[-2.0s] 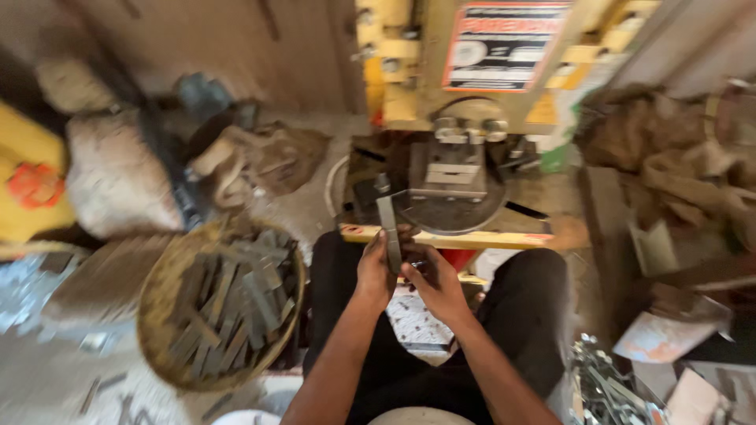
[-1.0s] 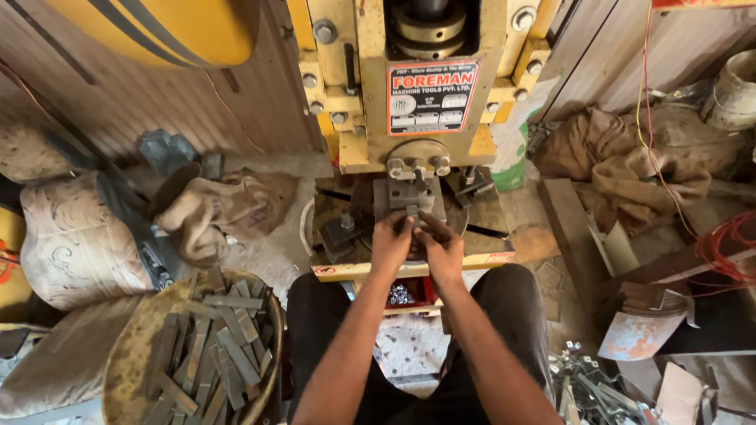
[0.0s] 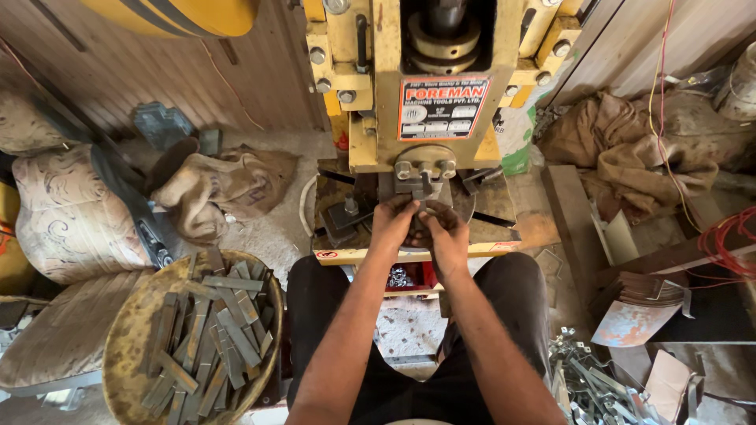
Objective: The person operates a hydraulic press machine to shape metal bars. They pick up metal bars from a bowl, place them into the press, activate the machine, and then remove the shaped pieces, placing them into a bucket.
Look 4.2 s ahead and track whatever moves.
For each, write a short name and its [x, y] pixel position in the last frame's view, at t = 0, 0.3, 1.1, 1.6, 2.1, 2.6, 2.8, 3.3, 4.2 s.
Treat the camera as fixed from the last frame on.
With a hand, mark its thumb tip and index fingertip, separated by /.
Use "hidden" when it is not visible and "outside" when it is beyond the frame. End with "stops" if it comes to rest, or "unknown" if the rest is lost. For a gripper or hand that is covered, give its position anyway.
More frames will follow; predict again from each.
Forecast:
flat metal bar: [419, 207] [419, 221] [420, 211] [415, 209] [418, 204] [421, 212] [394, 236] hidden hidden
left hand: [416, 203]/[419, 202] [404, 219]/[409, 220] [420, 221]/[416, 217] [414, 208]/[415, 200] [415, 202]/[414, 196] [420, 212]/[420, 207] [392, 258]/[390, 251] [170, 394]/[162, 388] [195, 365]/[179, 373]
right hand: [424, 215]/[425, 204] [430, 238]/[427, 234] [431, 208]/[425, 206] [423, 218]/[422, 200] [426, 210]/[424, 192] [429, 217]/[427, 211] [399, 272]/[396, 262] [382, 302]/[376, 297] [387, 300]/[382, 295]

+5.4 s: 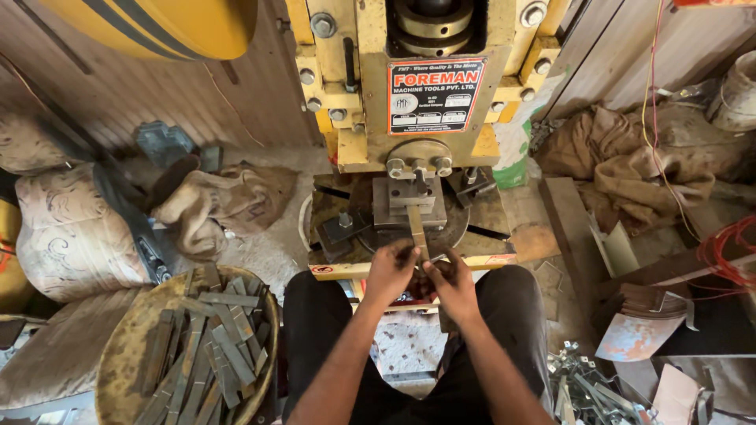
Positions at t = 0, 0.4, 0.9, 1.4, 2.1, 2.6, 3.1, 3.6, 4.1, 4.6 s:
flat metal bar: [418, 236] [414, 223] [413, 222] [415, 220] [416, 224] [414, 220] [412, 218] [418, 224] [303, 274] hidden
left hand: [418, 250]/[417, 243] [409, 218]/[411, 217] [408, 216]/[412, 220] [412, 220]/[413, 219] [420, 246]/[420, 244] [410, 213]/[409, 210] [407, 211]/[408, 209] [417, 213]/[416, 210] [317, 291]/[316, 281] [136, 404]/[108, 413]
right hand: [426, 265]/[431, 248] [418, 233]/[419, 221] [419, 232]/[417, 226] [416, 236]/[418, 235] [415, 212]/[414, 219] [419, 230]/[420, 214] [418, 227]/[416, 211] [423, 228]/[420, 214] [372, 301]/[368, 287] [372, 313]/[368, 307]

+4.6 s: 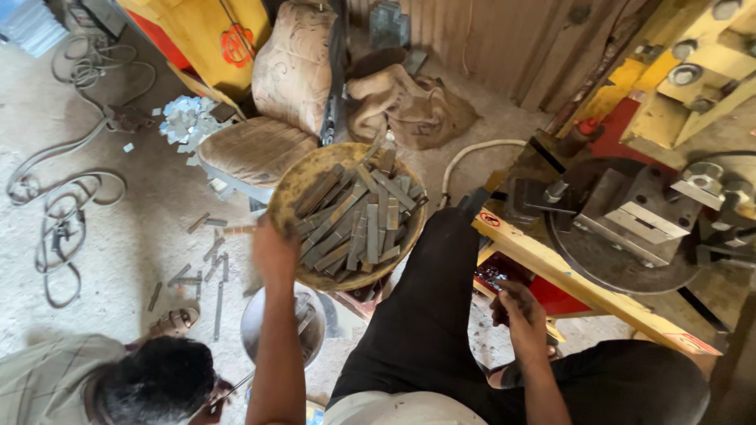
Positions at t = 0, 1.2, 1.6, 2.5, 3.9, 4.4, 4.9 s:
long flat metal bar: hidden [519, 233] [565, 274] [584, 286] [629, 373] [596, 291] [586, 285]
left hand: [291, 223]/[273, 216] [484, 261]/[480, 245] [589, 301]/[584, 288] [608, 246]/[603, 237] [605, 363]/[614, 347] [599, 282]/[599, 276] [611, 242]/[609, 241]
right hand: [501, 293]/[497, 284] [523, 317]/[523, 298] [553, 338]/[554, 321] [576, 326]/[591, 298] [669, 387]/[617, 364] [588, 327]/[607, 301] [576, 331]/[593, 302]

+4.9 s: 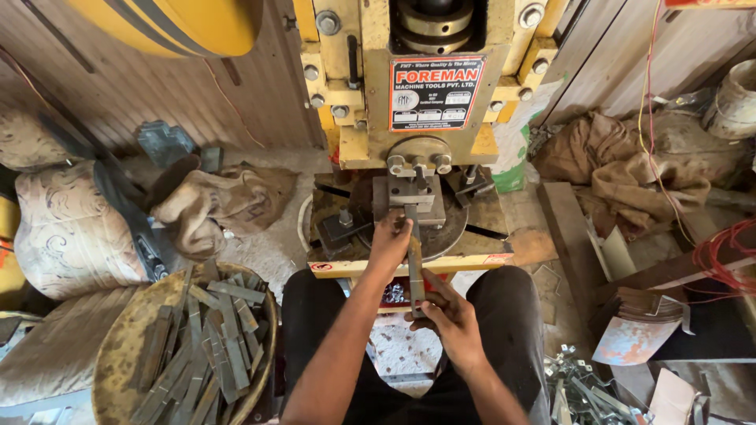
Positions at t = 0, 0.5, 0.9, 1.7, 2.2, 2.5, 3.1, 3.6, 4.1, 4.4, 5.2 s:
long flat metal bar: [415, 262] [415, 263] [416, 257] [318, 343] outside hidden hidden hidden hidden hidden hidden
long flat metal bar: hidden hidden hidden hidden hidden hidden hidden [231, 338] [412, 263] [424, 263] [414, 265]
left hand: [411, 220]/[412, 219] [410, 217]/[411, 216] [413, 216]/[412, 215] [324, 336]/[319, 321] outside [221, 371]/[199, 360] [165, 424]/[157, 422] [227, 320]/[243, 313] [419, 259]/[421, 252] [422, 247]/[423, 250] [413, 221]/[411, 219]
right hand: [424, 303]/[425, 273] [426, 301]/[426, 271] [427, 300]/[425, 267] [391, 331]/[381, 325] [377, 332]/[368, 328] [387, 328]/[377, 324] [389, 323]/[381, 319] [379, 333]/[371, 323] [430, 312]/[429, 289] [430, 309]/[435, 278] [421, 310]/[424, 275]

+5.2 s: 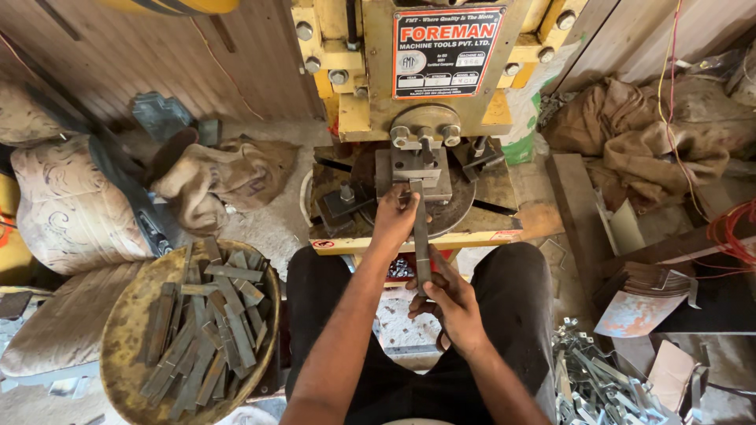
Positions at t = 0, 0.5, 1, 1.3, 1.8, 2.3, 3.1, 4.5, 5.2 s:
long flat metal bar: [421, 238] [424, 240] [434, 266] [433, 234] [420, 239] [418, 243] [416, 265] hidden hidden
left hand: [420, 193]/[418, 191] [419, 198]/[399, 198] [442, 253]/[435, 245] [434, 236]/[428, 235] [417, 201]/[416, 199] [415, 200]/[415, 199] [421, 243]/[419, 236] [175, 355]/[164, 361] [226, 329]/[228, 325]
right hand: [428, 283]/[431, 248] [426, 268]/[419, 248] [452, 268]/[442, 257] [444, 271]/[442, 249] [428, 283]/[429, 251] [426, 281]/[428, 249] [426, 308]/[424, 285] [396, 309]/[389, 307] [381, 311]/[373, 302]

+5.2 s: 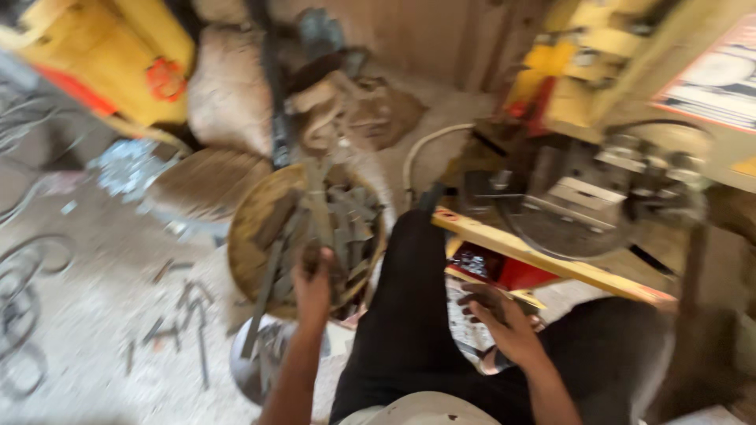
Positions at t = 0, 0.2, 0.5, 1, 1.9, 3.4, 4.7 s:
long flat metal bar: [323, 224] [439, 245] [541, 257] [551, 273] [542, 263] [546, 268] [542, 258]
left hand: [327, 251]/[327, 249] [440, 266]/[436, 256] [546, 279]/[543, 268] [554, 260]/[554, 247] [547, 222]/[547, 212] [563, 232]/[561, 214] [552, 221]/[548, 214]
right hand: [473, 302]/[464, 289] [483, 305]/[483, 280] [537, 312]/[538, 293] [536, 323]/[551, 290] [541, 316]/[551, 284] [534, 295]/[518, 285] [538, 301]/[548, 270]

